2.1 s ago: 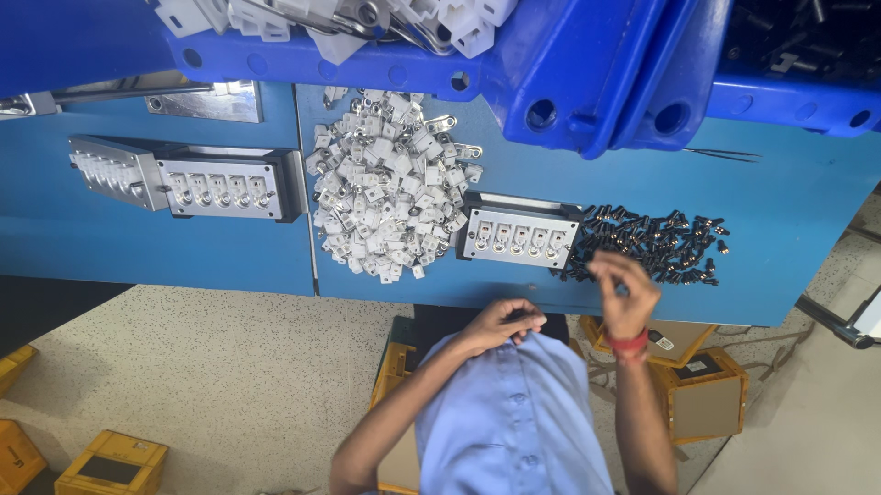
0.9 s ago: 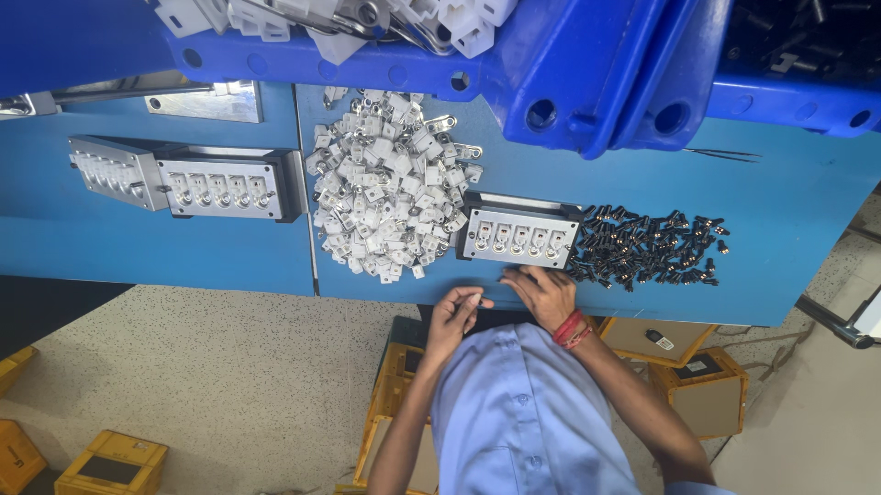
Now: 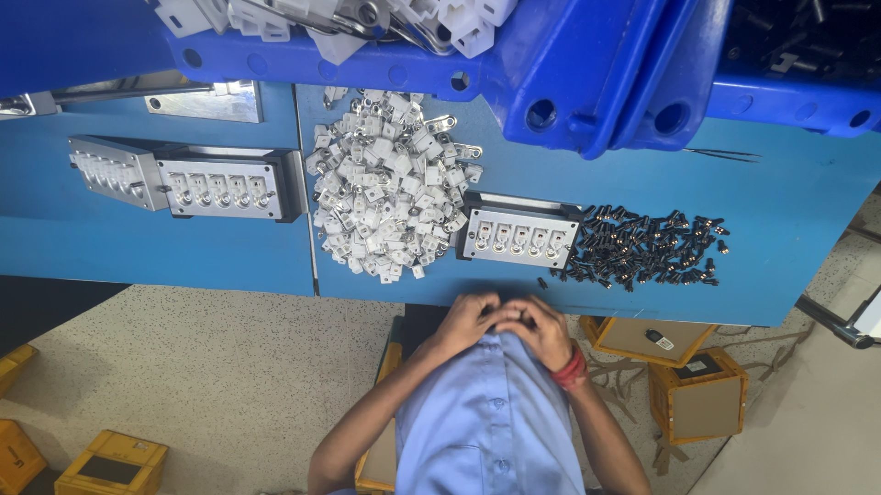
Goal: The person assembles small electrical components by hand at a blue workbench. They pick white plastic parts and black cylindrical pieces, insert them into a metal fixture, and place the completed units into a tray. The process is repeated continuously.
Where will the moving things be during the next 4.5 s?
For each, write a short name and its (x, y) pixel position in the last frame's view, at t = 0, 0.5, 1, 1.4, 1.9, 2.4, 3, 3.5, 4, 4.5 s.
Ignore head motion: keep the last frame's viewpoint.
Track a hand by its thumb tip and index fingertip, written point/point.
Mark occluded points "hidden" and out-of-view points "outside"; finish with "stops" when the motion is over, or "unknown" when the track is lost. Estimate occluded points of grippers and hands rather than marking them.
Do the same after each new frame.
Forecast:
small black cylindrical piece: (501, 311) (519, 281) stops
small black cylindrical piece: hidden hidden (520, 312) (523, 333) hidden hidden hidden hidden hidden hidden
small black cylindrical piece: hidden hidden hidden hidden hidden hidden (526, 327) (536, 274) stops
left hand: (505, 316)/(497, 313) (499, 302)/(507, 295) (514, 312)/(523, 305) (520, 340)/(524, 333) (493, 301)/(505, 296) (506, 315)/(513, 304) (519, 337)/(528, 316) (497, 300)/(501, 285) (511, 297)/(509, 284) (525, 321)/(531, 313)
right hand: (500, 328)/(505, 304) (607, 155)/(629, 151) (552, 305)/(546, 296) (525, 346)/(531, 329) (588, 263)/(589, 257) (692, 106)/(680, 105) (515, 348)/(530, 333) (521, 303)/(543, 284) (663, 91)/(664, 100) (537, 324)/(538, 307)

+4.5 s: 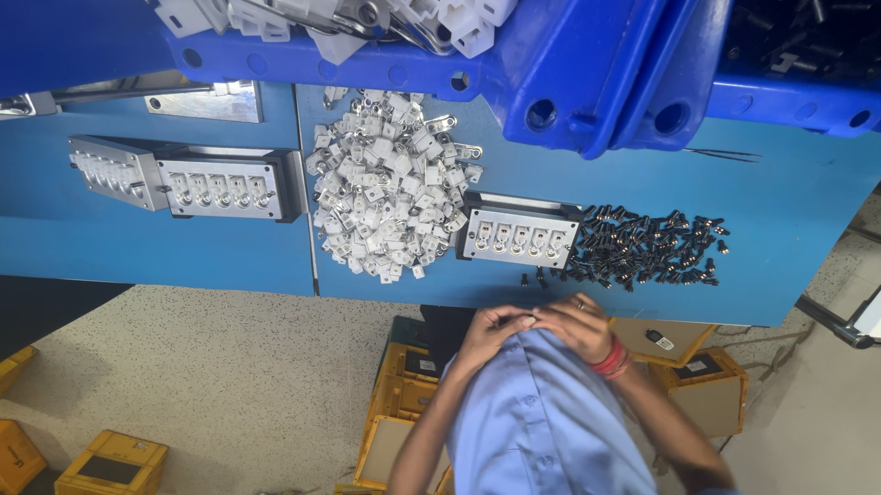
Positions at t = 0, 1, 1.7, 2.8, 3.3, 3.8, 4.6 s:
left hand: (526, 321)/(532, 314) (476, 300)/(479, 285) (512, 312)/(505, 309) unknown
right hand: (539, 325)/(540, 307) (631, 166)/(632, 162) (519, 321)/(521, 310) (639, 238)/(649, 226) (666, 113)/(676, 109) (598, 278)/(605, 273) (515, 353)/(541, 340)

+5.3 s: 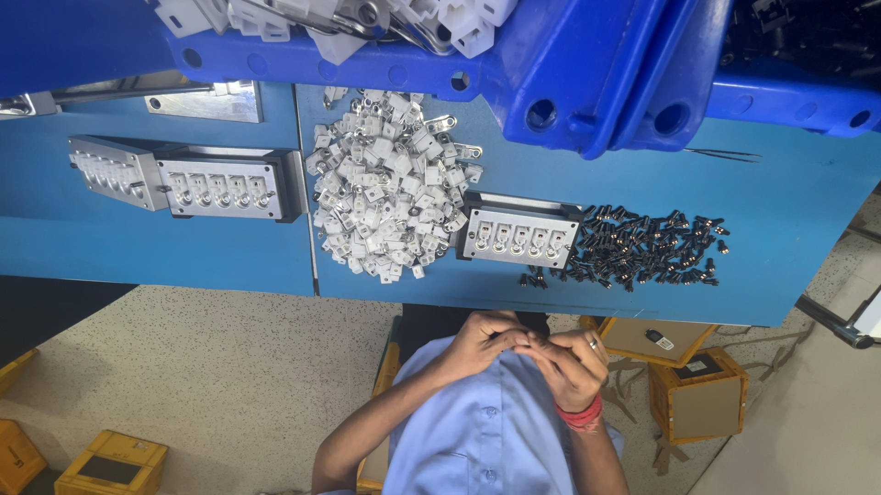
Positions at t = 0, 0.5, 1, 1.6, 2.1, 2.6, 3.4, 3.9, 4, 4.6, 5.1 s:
small black cylindrical piece: (527, 340) (516, 270) (516, 272) (516, 272) (516, 272) hidden hidden hidden hidden hidden hidden
left hand: (524, 338)/(531, 338) (486, 301)/(486, 322) (487, 317)/(497, 307) (488, 303)/(507, 309) (490, 318)/(492, 326) (471, 297)/(487, 289) (493, 306)/(506, 316) (509, 347)/(513, 342) (510, 348)/(512, 343) (479, 300)/(493, 291) (490, 306)/(501, 296)
right hand: (517, 354)/(534, 334) (509, 292)/(515, 270) (605, 108)/(609, 102) (529, 307)/(530, 301) (496, 327)/(500, 315) (508, 293)/(522, 270) (587, 184)/(584, 182) (514, 348)/(518, 335) (513, 352)/(518, 336) (510, 287)/(511, 266) (582, 86)/(587, 86)

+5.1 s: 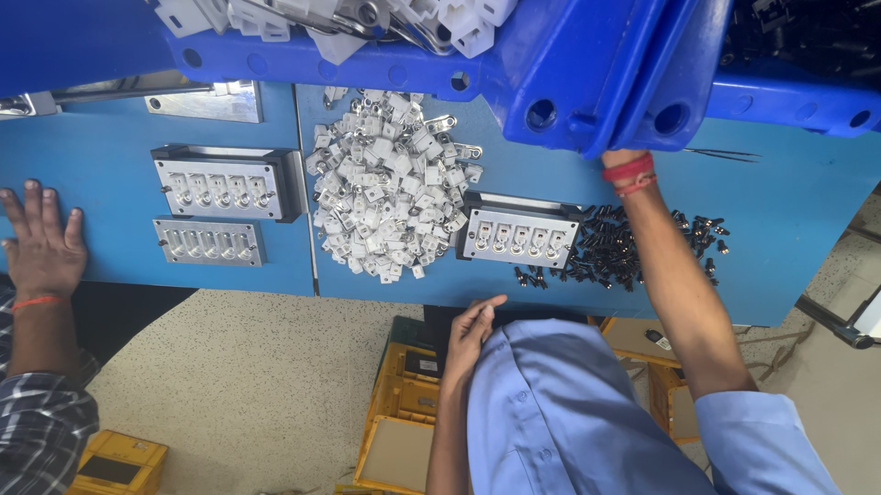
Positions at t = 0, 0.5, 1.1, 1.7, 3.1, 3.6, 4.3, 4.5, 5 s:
small black cylindrical piece: hidden hidden hidden hidden (560, 336) (552, 288) hidden hidden hidden
tiny copper contact: hidden hidden hidden hidden hidden hidden hidden (588, 165) (574, 295)
left hand: (491, 308)/(502, 298) (507, 309)/(509, 306) (480, 289)/(490, 280) (497, 304)/(498, 297) (561, 344)/(558, 341) (530, 305)/(532, 294) (517, 322)/(522, 307) (523, 319)/(531, 313) (533, 326)/(539, 319)
right hand: (583, 88)/(588, 88) (515, 319)/(513, 305) (512, 294)/(520, 272) (607, 103)/(603, 94) (554, 343)/(561, 337) (556, 301)/(558, 281) (654, 95)/(650, 77) (644, 132)/(647, 122) (583, 293)/(577, 290)

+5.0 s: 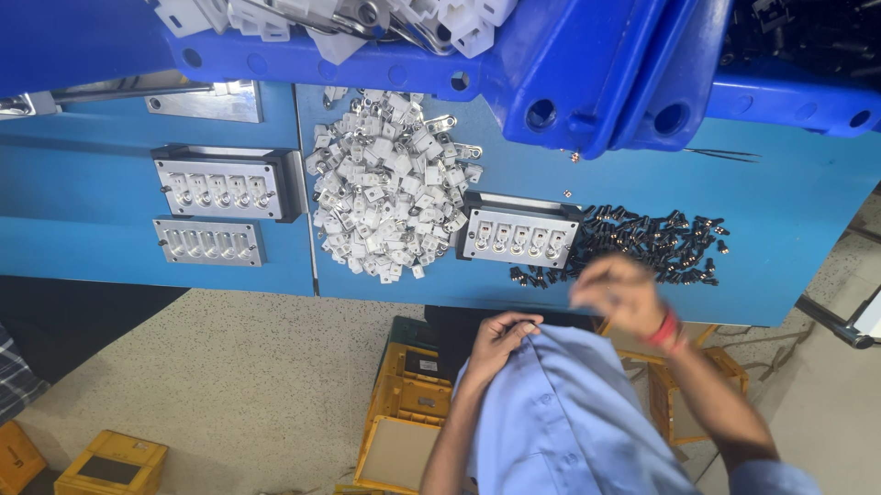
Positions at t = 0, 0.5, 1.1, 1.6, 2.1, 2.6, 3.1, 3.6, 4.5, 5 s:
small black cylindrical piece: hidden hidden hidden hidden hidden hidden hidden hidden (515, 315) (536, 334)
tiny copper contact: (567, 193) (567, 193) (567, 193) (567, 193) (592, 221) (523, 323) hidden hidden hidden hidden
tiny copper contact: (574, 296) (538, 354) hidden hidden hidden hidden hidden hidden hidden hidden
left hand: (533, 327)/(539, 319) (532, 355)/(536, 349) (528, 337)/(526, 334) (492, 321)/(497, 318) (503, 323)/(510, 311) (517, 332)/(521, 323) (525, 353)/(518, 348) (456, 297)/(464, 301) (505, 314)/(515, 306) (530, 335)/(535, 333)
right hand: (583, 293)/(577, 291) (538, 360)/(542, 353) (534, 339)/(527, 321) (591, 241)/(579, 231) (599, 231)/(594, 229) (525, 335)/(526, 321) (529, 355)/(526, 336) (579, 273)/(596, 262) (529, 333)/(534, 320) (528, 347)/(541, 333)

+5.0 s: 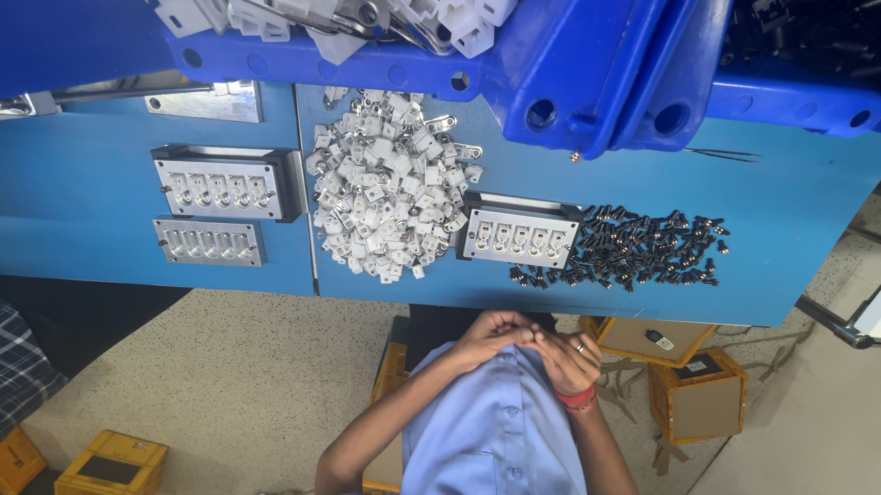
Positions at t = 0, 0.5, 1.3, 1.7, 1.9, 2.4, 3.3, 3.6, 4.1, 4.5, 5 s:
small black cylindrical piece: (534, 333) (560, 288) (560, 288) (560, 288) (560, 288) (560, 288) (560, 288) hidden hidden hidden hidden
tiny copper contact: (575, 157) (575, 157) (576, 169) (596, 187) (588, 222) (507, 331) hidden hidden hidden hidden hidden
left hand: (528, 334)/(533, 332) (522, 310)/(532, 296) (514, 312)/(518, 301) (504, 315)/(508, 301) (495, 316)/(498, 306) (507, 330)/(512, 327) (585, 344)/(585, 342) (630, 267)/(645, 241) (823, 37)/outside (810, 19)/outside (654, 295)/(668, 283)
right hand: (527, 346)/(539, 332) (560, 303)/(575, 284) (574, 171)/(587, 167) (596, 188)/(604, 174) (584, 229)/(588, 224) (507, 344)/(523, 329) (580, 355)/(598, 323) (589, 312)/(605, 294) (625, 250)/(642, 230) (624, 197)/(627, 181) (624, 320)/(623, 319)

